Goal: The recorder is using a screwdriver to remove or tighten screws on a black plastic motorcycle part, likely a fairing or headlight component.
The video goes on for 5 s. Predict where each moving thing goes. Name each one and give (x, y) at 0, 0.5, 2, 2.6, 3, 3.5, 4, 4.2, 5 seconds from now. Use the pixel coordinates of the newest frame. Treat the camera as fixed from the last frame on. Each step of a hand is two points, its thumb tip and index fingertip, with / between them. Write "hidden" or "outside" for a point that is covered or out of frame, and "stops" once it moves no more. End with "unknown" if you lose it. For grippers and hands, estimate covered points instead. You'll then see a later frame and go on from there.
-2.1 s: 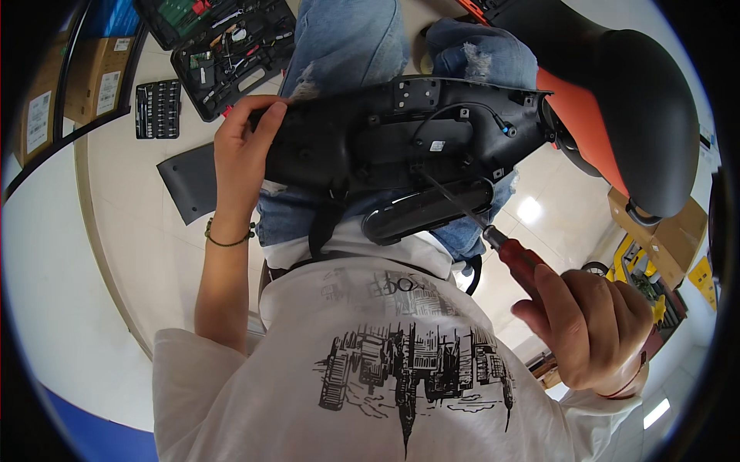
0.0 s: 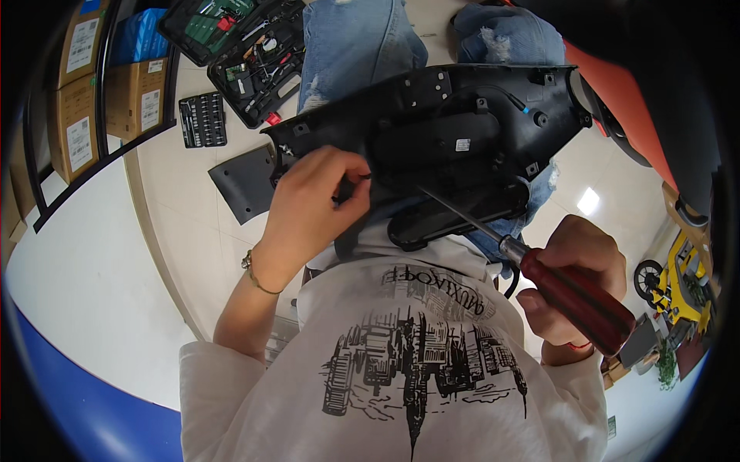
red-handled screwdriver: (516, 251) (519, 242) (479, 270) (458, 283) (451, 286) (449, 286) (437, 293) (435, 292) (403, 299)
left hand: (354, 181)/(355, 168) (377, 193)/(379, 184) (380, 189)/(380, 181) (378, 192)/(382, 177) (377, 192)/(382, 176) (378, 189)/(382, 177) (378, 191)/(384, 177) (377, 191)/(383, 178) (401, 270)/(398, 255)
right hand: (506, 295)/(545, 254) (508, 282)/(547, 238) (463, 311)/(495, 282) (449, 326)/(460, 300) (442, 326)/(455, 307) (455, 326)/(452, 306) (450, 333)/(442, 318) (449, 333)/(436, 319) (387, 343)/(404, 318)

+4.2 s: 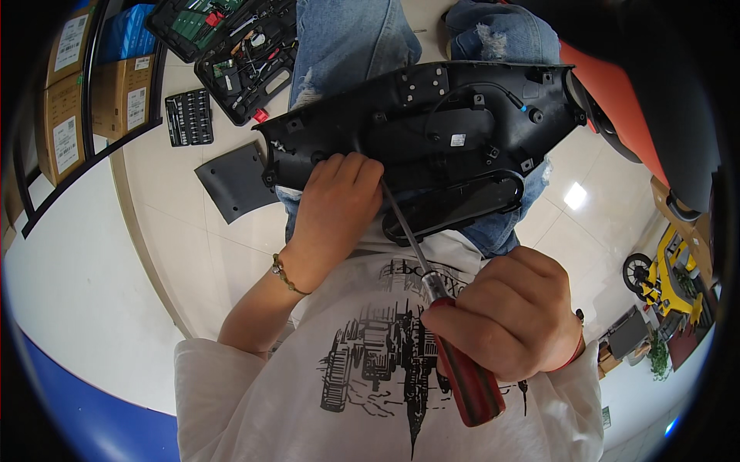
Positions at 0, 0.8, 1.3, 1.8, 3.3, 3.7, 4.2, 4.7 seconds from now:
red-handled screwdriver: (436, 290) (402, 298) (386, 301) (367, 304) (373, 303) (382, 306) stops
left hand: (370, 187)/(376, 174) (397, 267)/(395, 252) (387, 261)/(391, 248) (370, 266)/(377, 254) (373, 275)/(380, 255) (388, 292)/(387, 272) (390, 301)/(385, 274) (393, 302)/(385, 281)
right hand: (451, 330)/(439, 317) (390, 344)/(407, 318) (404, 375)/(376, 392) (373, 420)/(345, 425) (373, 427)/(352, 426) (379, 424)/(367, 429) (379, 428)/(367, 429) (379, 417)/(366, 419)

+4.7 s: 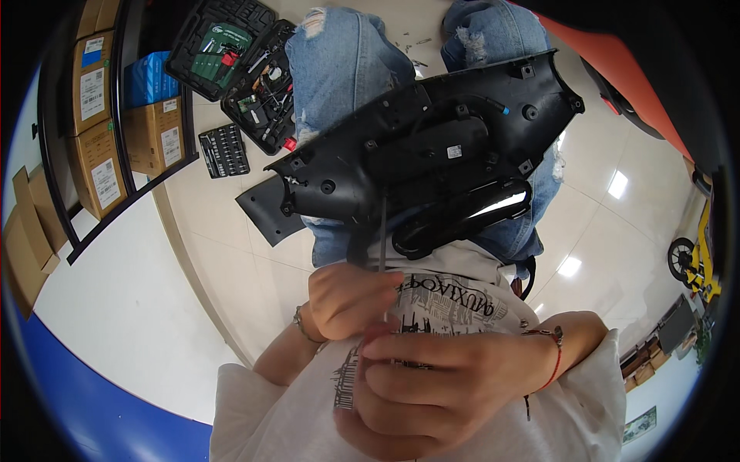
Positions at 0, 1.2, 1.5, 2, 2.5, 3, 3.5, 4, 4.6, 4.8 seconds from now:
red-handled screwdriver: (379, 316) (371, 318) (374, 318) (375, 318) (373, 314) (378, 310) (382, 306) (382, 308) (410, 310) (393, 314)
left hand: (400, 313)/(389, 294) (391, 312)/(385, 284) (393, 320)/(386, 283) (392, 319)/(387, 284) (395, 327)/(385, 280) (390, 306)/(385, 273) (394, 295)/(388, 268) (389, 279)/(393, 262) (365, 266)/(368, 256) (362, 261)/(367, 254)
right hand: (370, 416)/(352, 415) (382, 407)/(349, 401) (375, 422)/(332, 418) (376, 402)/(335, 400) (374, 389)/(333, 390) (386, 390)/(349, 388) (372, 388)/(353, 378) (371, 362)/(357, 343) (363, 377)/(381, 355) (359, 378)/(369, 369)

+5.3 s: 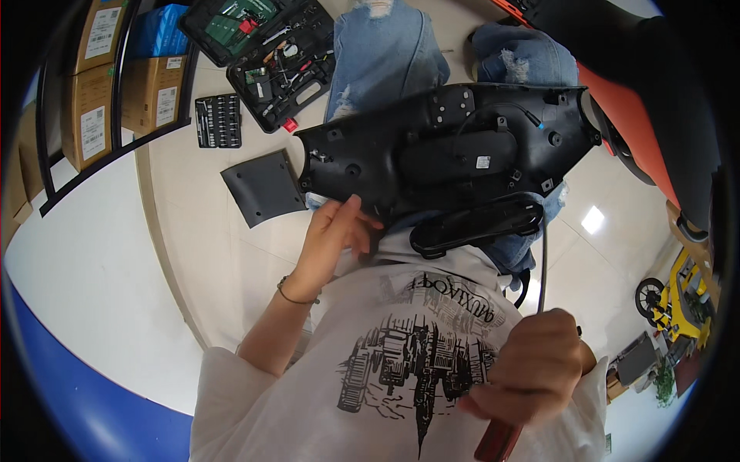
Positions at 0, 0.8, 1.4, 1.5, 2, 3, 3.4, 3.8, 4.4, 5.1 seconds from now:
red-handled screwdriver: (535, 329) (521, 254) (531, 261) (533, 260) (536, 237) (532, 233) (531, 235) (589, 236) (560, 215) (560, 216)
left hand: (351, 192)/(360, 233) (360, 189)/(347, 223) (362, 188)/(365, 218) (364, 187)/(364, 216) (386, 221)/(381, 196) (406, 232)/(393, 193) (408, 225)/(397, 198) stops
right hand: (457, 402)/(479, 384) (500, 250)/(491, 218) (491, 272)/(483, 232) (488, 278)/(477, 235) (483, 259)/(469, 227) (483, 251)/(472, 217) (483, 251)/(474, 213) (562, 209)/(568, 205) (538, 193)/(548, 171) (534, 196)/(549, 170)

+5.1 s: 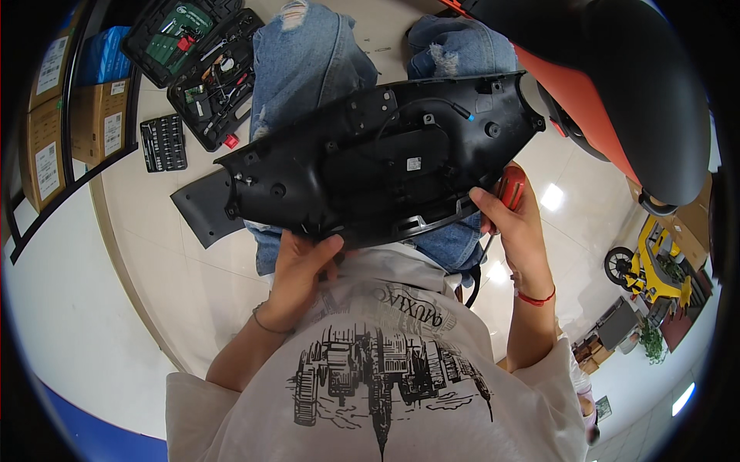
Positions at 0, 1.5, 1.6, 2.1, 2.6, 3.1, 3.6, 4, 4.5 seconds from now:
red-handled screwdriver: (503, 209) (501, 201) (501, 202) (499, 221) (498, 220) (504, 213) (532, 217) (541, 223) (565, 234)
black plastic fairing housing: (383, 159) (381, 159) (381, 159) (383, 174) stops
left hand: (337, 236)/(329, 210) (337, 234)/(331, 206) (338, 234)/(335, 211) (332, 243)/(330, 219) (332, 243)/(326, 215) (305, 243)/(308, 226) (251, 201)/(240, 189) (261, 187)/(254, 175) (284, 204)/(278, 192)
right hand: (471, 193)/(488, 163) (477, 175)/(493, 161) (473, 178)/(490, 162) (468, 202)/(480, 190) (472, 198)/(480, 190) (486, 193)/(489, 196) (537, 180)/(529, 178) (541, 191)/(540, 186) (572, 207)/(571, 199)

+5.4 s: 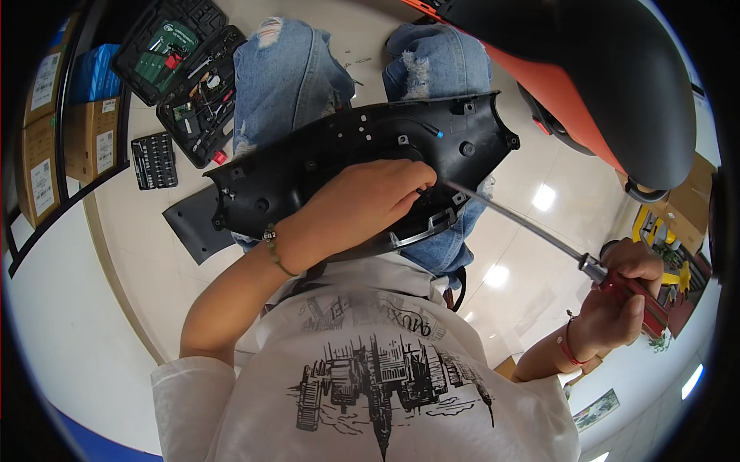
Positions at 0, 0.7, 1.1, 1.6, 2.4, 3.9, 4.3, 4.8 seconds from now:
red-handled screwdriver: (590, 266) (558, 255) (554, 253) (540, 252) (528, 244) (493, 236) (490, 250) (485, 254)
left hand: (417, 199)/(428, 182) (416, 197)/(424, 182) (416, 199)/(426, 185) (417, 203)/(426, 192) (427, 206)/(433, 200) (392, 258)/(388, 231) stops
right hand: (636, 305)/(625, 267) (603, 285)/(597, 253) (596, 284)/(595, 249) (563, 290)/(593, 241) (542, 272)/(584, 233) (537, 312)/(597, 247) (504, 301)/(564, 264) (510, 326)/(552, 286)

